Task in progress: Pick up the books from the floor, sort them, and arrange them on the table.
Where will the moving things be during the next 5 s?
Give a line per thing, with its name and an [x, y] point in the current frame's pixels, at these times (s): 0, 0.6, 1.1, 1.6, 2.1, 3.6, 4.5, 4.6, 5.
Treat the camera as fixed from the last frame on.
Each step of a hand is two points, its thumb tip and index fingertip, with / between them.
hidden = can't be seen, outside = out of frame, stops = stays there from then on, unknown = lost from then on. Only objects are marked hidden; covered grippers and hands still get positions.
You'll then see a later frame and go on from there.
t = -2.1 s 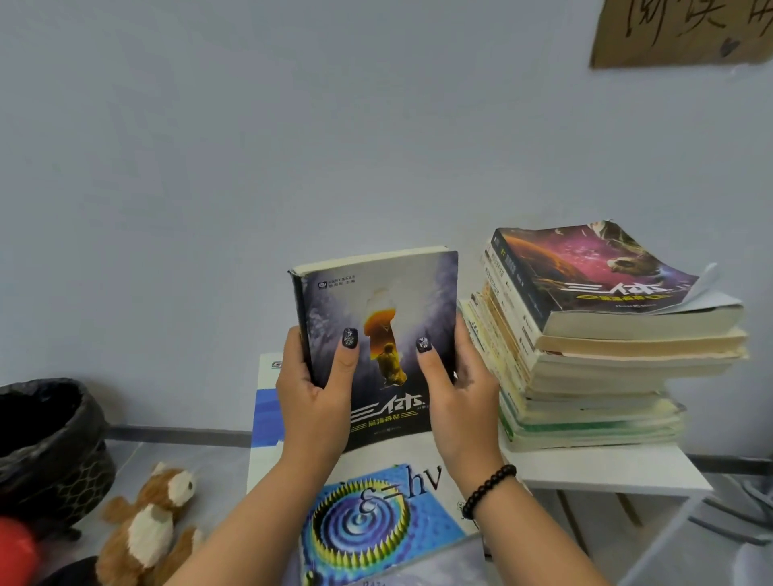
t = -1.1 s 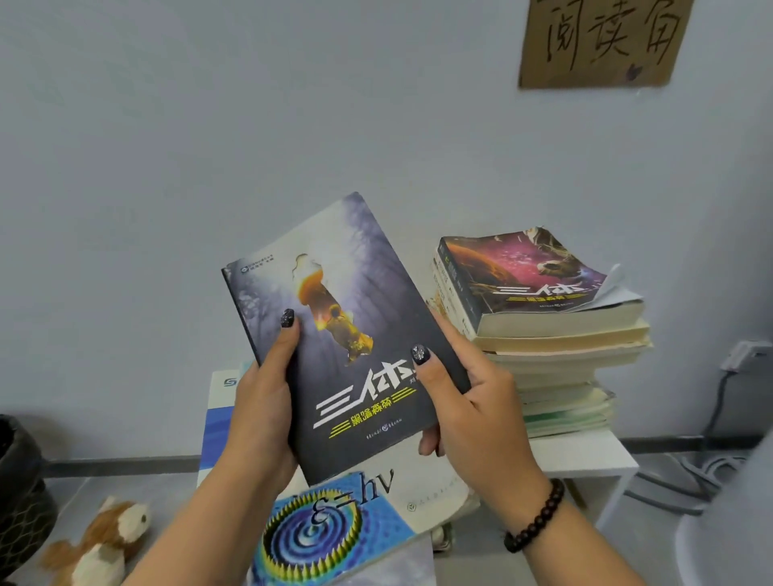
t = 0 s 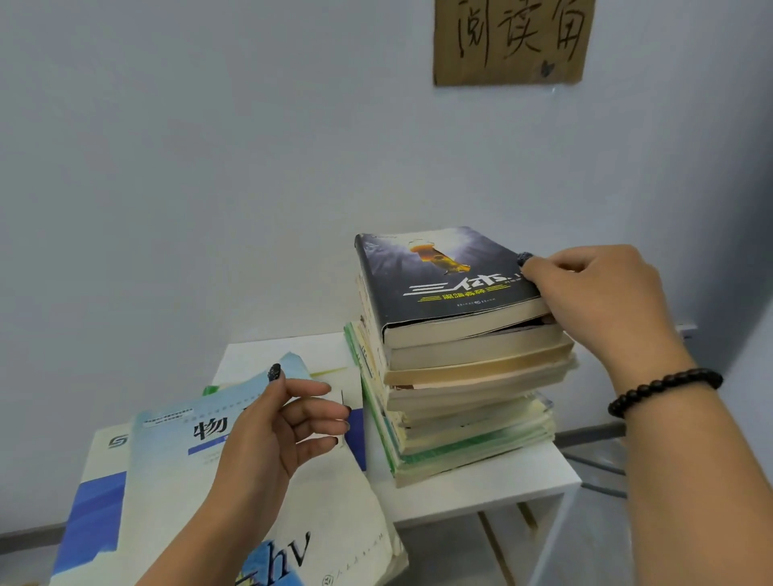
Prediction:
physics textbook with blue spiral: [230, 483] [230, 483] [203, 554] outside outside [170, 581] outside outside outside
bundle of blue AI brochures and textbooks: [97, 514] [97, 514] [97, 514] outside outside [145, 458] [158, 483] [158, 490] [170, 493]
left hand: [281, 372]/[326, 392] [254, 418]/[280, 432] [152, 518]/[145, 456] [131, 524]/[86, 477] [115, 525]/[108, 522] [12, 504]/[18, 522] [47, 510]/[58, 525] [47, 521]/[63, 525] [52, 523]/[68, 522]
right hand: [529, 252]/[535, 283] [355, 409]/[366, 427] [311, 470]/[354, 450] [354, 480]/[365, 489] [380, 507]/[377, 516] [318, 478]/[314, 469] outside outside outside

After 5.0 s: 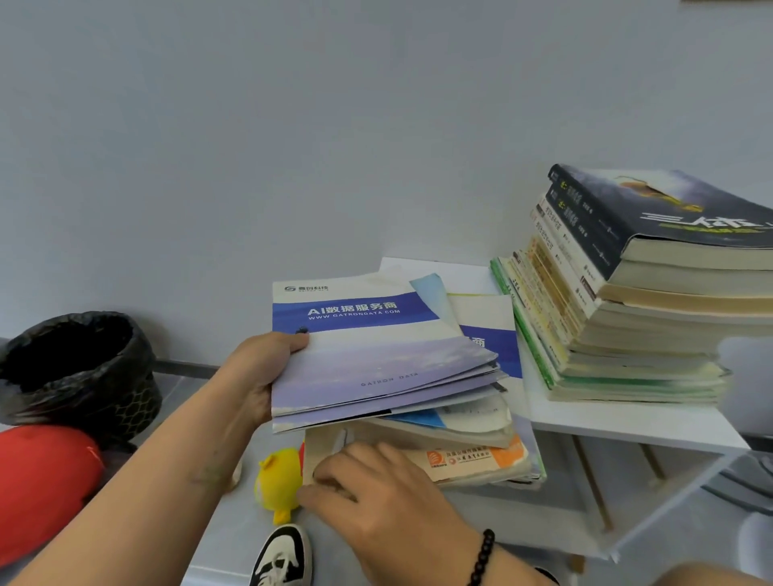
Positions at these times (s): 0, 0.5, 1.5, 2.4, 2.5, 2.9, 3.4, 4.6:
physics textbook with blue spiral: [453, 419] [478, 459] [374, 490] [379, 485] [376, 488] [314, 499] hidden hidden
bundle of blue AI brochures and textbooks: [374, 348] [382, 388] [332, 387] [325, 398] [322, 398] [324, 407] [342, 335] [417, 388]
blue and white AI brochure: [498, 356] [498, 356] [471, 383] [468, 265] [479, 211] [354, 389] [342, 331] [412, 383]
cream and orange textbook: [435, 457] [486, 474] [402, 502] [402, 493] [405, 495] [396, 495] [396, 470] [469, 482]
green math textbook: hidden hidden hidden [489, 429] [489, 429] [489, 429] [486, 382] [511, 332]
left hand: [309, 341]/[312, 346] [318, 359]/[320, 354] [291, 357]/[290, 349] [280, 384]/[280, 381] [279, 381]/[281, 378] [267, 332]/[286, 358] [297, 305]/[295, 308] [380, 365]/[355, 375]
right hand: [330, 467]/[315, 493] [372, 479]/[364, 487] [505, 409]/[522, 402] [561, 291]/[553, 284] [581, 277]/[575, 266] [445, 383]/[449, 385] [492, 371]/[520, 357] [502, 400]/[526, 393]

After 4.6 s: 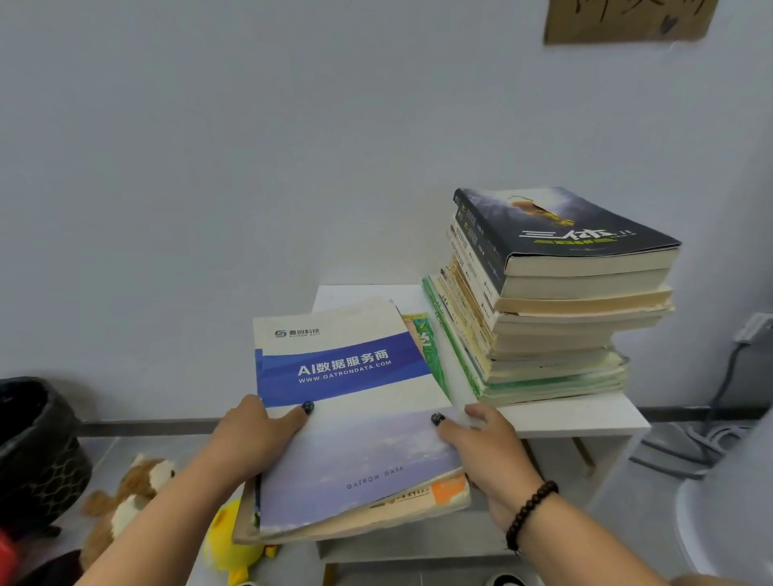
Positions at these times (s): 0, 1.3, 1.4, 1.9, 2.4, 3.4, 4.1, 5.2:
bundle of blue AI brochures and textbooks: [350, 417] [357, 286] [361, 289] [357, 297] [345, 304] [356, 317] [365, 363] [362, 357]
blue and white AI brochure: [350, 411] [355, 287] [359, 296] [357, 308] [345, 316] [356, 326] [365, 359] [362, 351]
left hand: [311, 399]/[288, 412] [315, 264]/[279, 244] [277, 225]/[264, 217] [293, 283]/[274, 258] [292, 290]/[268, 265] [280, 319]/[284, 311] [315, 331]/[320, 374] [322, 346]/[308, 374]
right hand: [431, 416]/[457, 405] [388, 285]/[424, 262] [392, 269]/[420, 238] [406, 254]/[403, 223] [399, 264]/[400, 236] [385, 347]/[415, 315] [393, 345]/[430, 368] [383, 365]/[406, 368]

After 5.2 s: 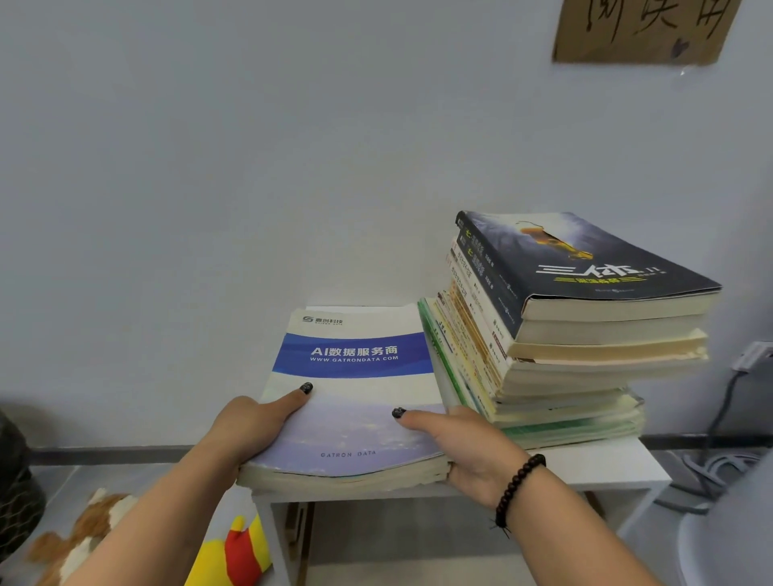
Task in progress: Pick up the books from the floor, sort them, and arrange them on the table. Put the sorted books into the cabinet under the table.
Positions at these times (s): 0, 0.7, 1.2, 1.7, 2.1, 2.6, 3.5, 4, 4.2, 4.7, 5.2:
dark Three-Body II novel: [574, 259] [574, 259] [574, 259] [574, 258] [587, 254] [481, 232] [538, 246] stops
bundle of blue AI brochures and textbooks: [353, 396] [350, 396] [340, 398] [340, 398] [340, 398] [340, 398] [340, 398] [346, 399] [345, 401] [350, 406] [350, 476]
blue and white AI brochure: [353, 389] [350, 391] [330, 393] [330, 393] [330, 393] [330, 393] [330, 393] [346, 392] [345, 394] [350, 404] [349, 472]
stack of thick paperback novels: [598, 344] [598, 344] [598, 344] [586, 343] [594, 353] [494, 341] [549, 321] stops
left hand: [307, 382]/[290, 414] [284, 385]/[254, 426] [458, 289]/[466, 305] [546, 268]/[560, 281] [545, 274]/[553, 285] [422, 269]/[442, 286] [455, 262]/[431, 262] [296, 370]/[273, 373] [296, 377]/[294, 400] [292, 390]/[291, 388] [259, 509]/[273, 465]
right hand: [377, 413]/[401, 408] [407, 430]/[421, 412] [759, 268]/[732, 278] [673, 261]/[620, 273] [679, 284]/[647, 284] [571, 254]/[562, 269] [654, 238]/[671, 220] [398, 399]/[415, 428] [412, 397]/[441, 433] [416, 422]/[459, 451] [392, 459]/[397, 450]

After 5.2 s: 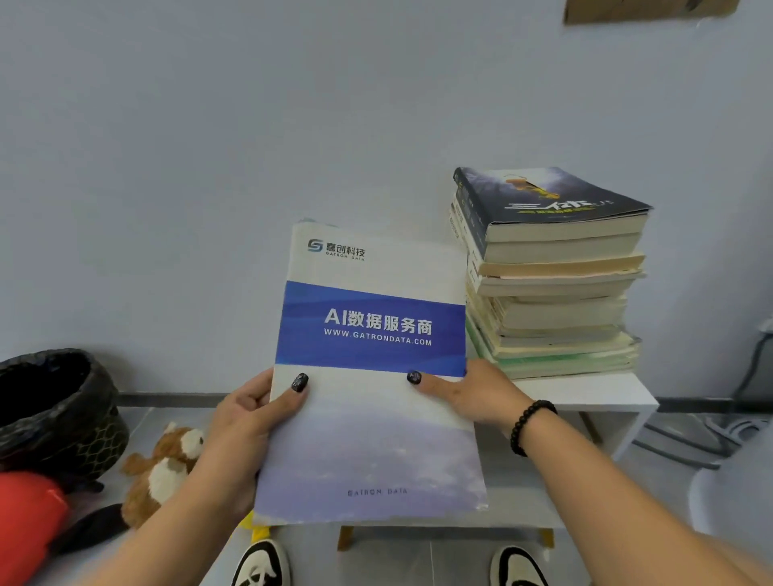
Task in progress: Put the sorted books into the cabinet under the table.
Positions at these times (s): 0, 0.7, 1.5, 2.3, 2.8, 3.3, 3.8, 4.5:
bundle of blue AI brochures and textbooks: [374, 375] [377, 484] [381, 482] [386, 473] [387, 461] [417, 463] [426, 451] [351, 454]
blue and white AI brochure: [374, 375] [376, 492] [380, 504] [385, 495] [385, 485] [416, 486] hidden hidden
left hand: [308, 390]/[316, 367] [324, 557]/[324, 488] [343, 519]/[332, 482] [339, 504]/[337, 481] [330, 504]/[330, 486] [379, 493]/[365, 474] [388, 500]/[370, 487] [349, 498]/[336, 480]
right hand: [408, 368]/[413, 366] [416, 428]/[422, 417] [403, 465]/[411, 454] [409, 448]/[417, 431] [409, 462]/[425, 421] [430, 451]/[443, 441] [375, 435]/[438, 432] [317, 488]/[332, 411]

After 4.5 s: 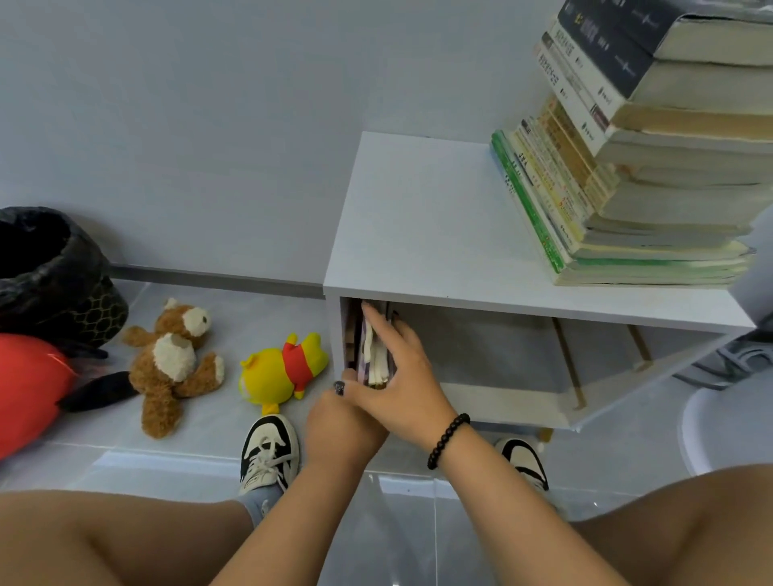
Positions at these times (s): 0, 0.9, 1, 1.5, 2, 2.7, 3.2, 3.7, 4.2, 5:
dark Three-Body II novel: [688, 21] [688, 21] [688, 21] [688, 21] [688, 21] [688, 21] [688, 21] [706, 25] [598, 61] [444, 156]
bundle of blue AI brochures and textbooks: [374, 348] [364, 341] [365, 343] [367, 341] [369, 356] [370, 367] stops
stack of thick paperback novels: [670, 109] [670, 109] [670, 109] [670, 109] [670, 109] [670, 109] [670, 109] [710, 128] [582, 199] [432, 243]
left hand: [372, 391]/[357, 372] [358, 380]/[362, 394] [360, 381]/[360, 395] [369, 384]/[362, 383] [366, 402]/[336, 377] [402, 310]/[421, 295] [561, 87]/[554, 110] [701, 25]/[721, 38] [537, 119]/[538, 109] [411, 154]/[405, 166]
right hand: [343, 381]/[362, 301] [340, 373]/[367, 327] [344, 371]/[364, 335] [351, 363]/[361, 327] [400, 357]/[397, 309] [514, 303]/[496, 274] outside outside [741, 91]/[749, 40] [490, 188]/[489, 183]

